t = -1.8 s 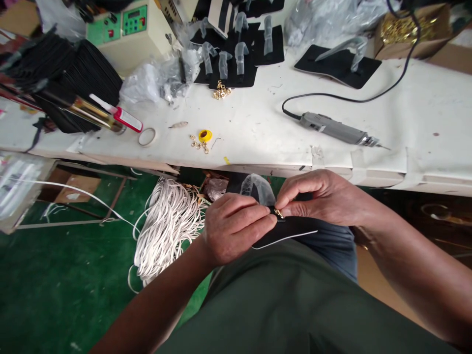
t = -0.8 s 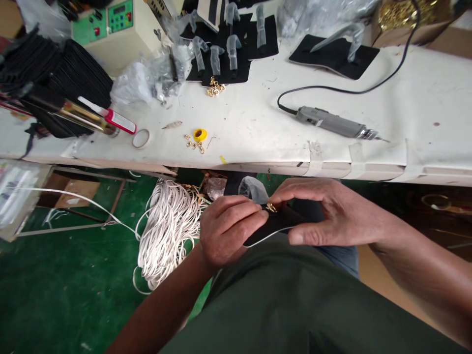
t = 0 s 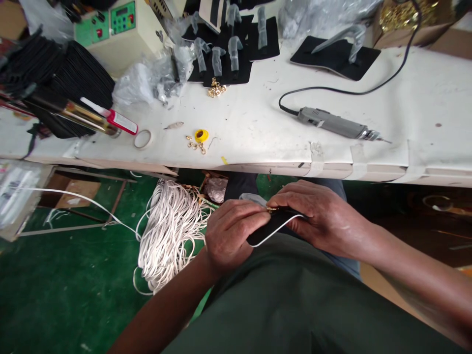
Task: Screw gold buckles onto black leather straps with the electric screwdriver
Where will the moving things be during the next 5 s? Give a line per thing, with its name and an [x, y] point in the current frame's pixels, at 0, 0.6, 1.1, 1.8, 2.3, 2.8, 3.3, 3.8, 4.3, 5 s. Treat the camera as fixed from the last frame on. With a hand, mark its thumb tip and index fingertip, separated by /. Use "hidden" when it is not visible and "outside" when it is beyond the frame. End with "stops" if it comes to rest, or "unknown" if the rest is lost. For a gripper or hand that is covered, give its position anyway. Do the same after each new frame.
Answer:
black leather panel with plastic-wrapped handle: [271, 222] [273, 193] [267, 188] [265, 188] [265, 188] [270, 175] [277, 164] [272, 172] [269, 176] [268, 183]
left hand: [273, 229]/[274, 220] [275, 183]/[276, 178] [278, 156]/[273, 156] [275, 156]/[278, 150] [275, 151]/[279, 146] stops
right hand: [282, 217]/[269, 213] [286, 183]/[282, 185] [283, 155]/[286, 161] [283, 151]/[290, 156] [281, 148]/[284, 150] [367, 86]/[359, 89] [393, 55]/[389, 54] [411, 62]/[404, 67] [424, 93]/[414, 93] [425, 89]/[421, 89]

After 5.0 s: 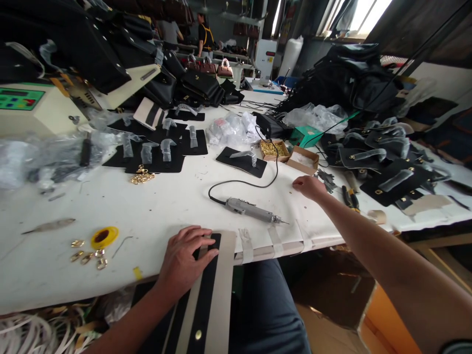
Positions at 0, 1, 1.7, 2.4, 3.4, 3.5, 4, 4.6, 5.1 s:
black leather panel with plastic-wrapped handle: [205, 300] [204, 303] [202, 303] [207, 306] [206, 310] [206, 311] [207, 310] [208, 306] [209, 303]
left hand: [213, 249]/[213, 244] [213, 248]/[213, 244] [214, 249]/[214, 245] [217, 254]/[214, 248] [218, 254]/[216, 247] [218, 254]/[216, 247] [218, 254]/[216, 246] [216, 258]/[217, 246] [215, 258]/[215, 247]
right hand: [296, 187]/[294, 186] [294, 194]/[293, 195] [292, 195]/[291, 195] [294, 195]/[295, 195] [216, 250]/[218, 253] [216, 251]/[218, 252] [215, 250]/[220, 252] [214, 249]/[219, 252] [253, 219]/[259, 206]

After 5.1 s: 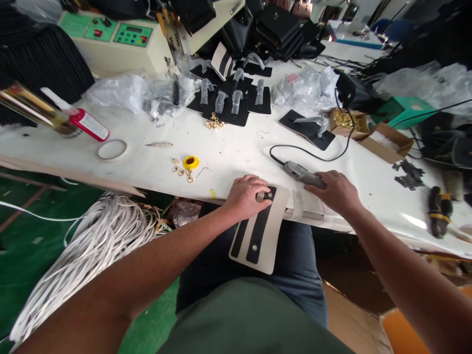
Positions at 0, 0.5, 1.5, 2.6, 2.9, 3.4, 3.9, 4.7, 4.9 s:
black leather panel with plastic-wrapped handle: [259, 230] [258, 231] [258, 232] [256, 233] [257, 229] [258, 227] [253, 232] [263, 245] [264, 248]
grey electric screwdriver: [308, 177] [322, 161] [313, 164] [293, 162] [301, 151] [313, 175] stops
gold buckle: hidden hidden hidden hidden hidden hidden [255, 216] [266, 224] [267, 227]
left hand: [268, 202]/[270, 194] [268, 201]/[269, 194] [268, 202]/[270, 193] [267, 203]/[269, 194] [267, 202]/[269, 194] [265, 203]/[260, 201] [248, 219]/[252, 222] [259, 224]/[264, 221] [261, 224]/[266, 222]
right hand: [308, 183]/[315, 174] [314, 161]/[304, 166] [276, 171]/[282, 180] [272, 169]/[276, 183] [298, 164]/[304, 162] [276, 228]/[275, 225] [246, 262]/[239, 252] [266, 231]/[268, 217] [269, 235]/[267, 228]

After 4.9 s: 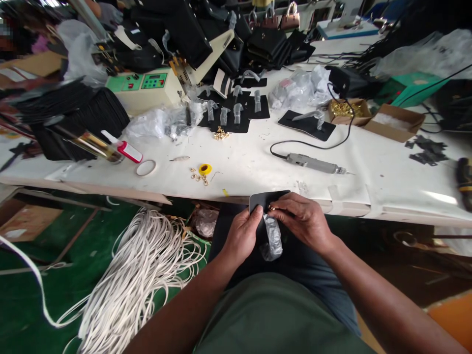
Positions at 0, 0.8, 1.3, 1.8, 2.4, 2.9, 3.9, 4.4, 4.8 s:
black leather panel with plastic-wrapped handle: [270, 226] [270, 227] [277, 216] [262, 209] [262, 210] [265, 214] [348, 217] outside hidden
gold buckle: [271, 208] [269, 204] [274, 181] [251, 178] [250, 180] [257, 185] hidden hidden hidden
left hand: [263, 206]/[271, 207] [258, 199]/[266, 200] [268, 204]/[275, 205] [261, 205]/[265, 211] [259, 203]/[252, 223] [261, 206]/[257, 222] [292, 189]/[290, 198] [280, 168]/[276, 179] [275, 172]/[277, 180]
right hand: [273, 215]/[270, 209] [276, 219]/[277, 207] [290, 207]/[286, 209] [275, 238]/[279, 230] [275, 233]/[272, 226] [279, 239]/[267, 236] [375, 208]/[352, 208] outside [311, 116]/[315, 111]

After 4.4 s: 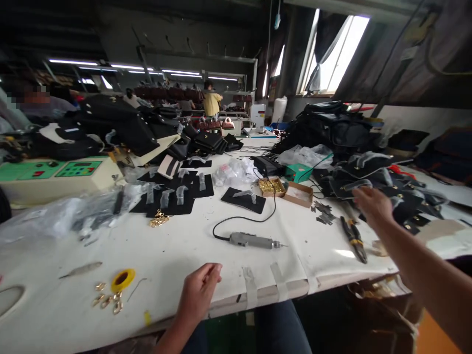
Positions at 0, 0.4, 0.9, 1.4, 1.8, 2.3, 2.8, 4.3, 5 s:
black leather panel with plastic-wrapped handle: [243, 200] [243, 201] [210, 282] outside outside outside outside outside outside
gold buckle: [117, 307] [117, 307] [117, 307] [117, 307] [122, 312] [125, 309] outside outside outside
left hand: [221, 265]/[220, 276] [217, 270]/[221, 278] [167, 294]/[184, 281] outside outside outside outside outside outside
right hand: [348, 187]/[348, 190] [246, 198]/[250, 193] [210, 272]/[216, 257] [113, 328]/[119, 323] [113, 327]/[125, 314] [118, 314]/[130, 310] outside outside outside

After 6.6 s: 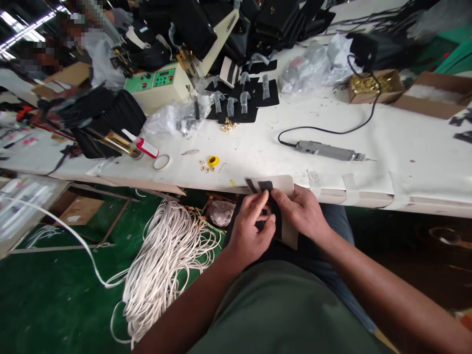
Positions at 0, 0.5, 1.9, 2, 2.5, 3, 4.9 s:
black leather panel with plastic-wrapped handle: [274, 209] [278, 208] [271, 203] [272, 203] [270, 203] [266, 205] [276, 179]
left hand: [272, 217]/[271, 192] [275, 187]/[265, 174] [277, 177]/[273, 173] [277, 177]/[273, 174] [275, 175]/[273, 163] [275, 174]/[279, 171] [270, 177]/[272, 172]
right hand: [270, 193]/[278, 203] [282, 181]/[280, 191] [282, 174]/[290, 177] [282, 174]/[290, 178] [281, 175]/[286, 178] [282, 172]/[285, 175] [355, 86]/[359, 85]

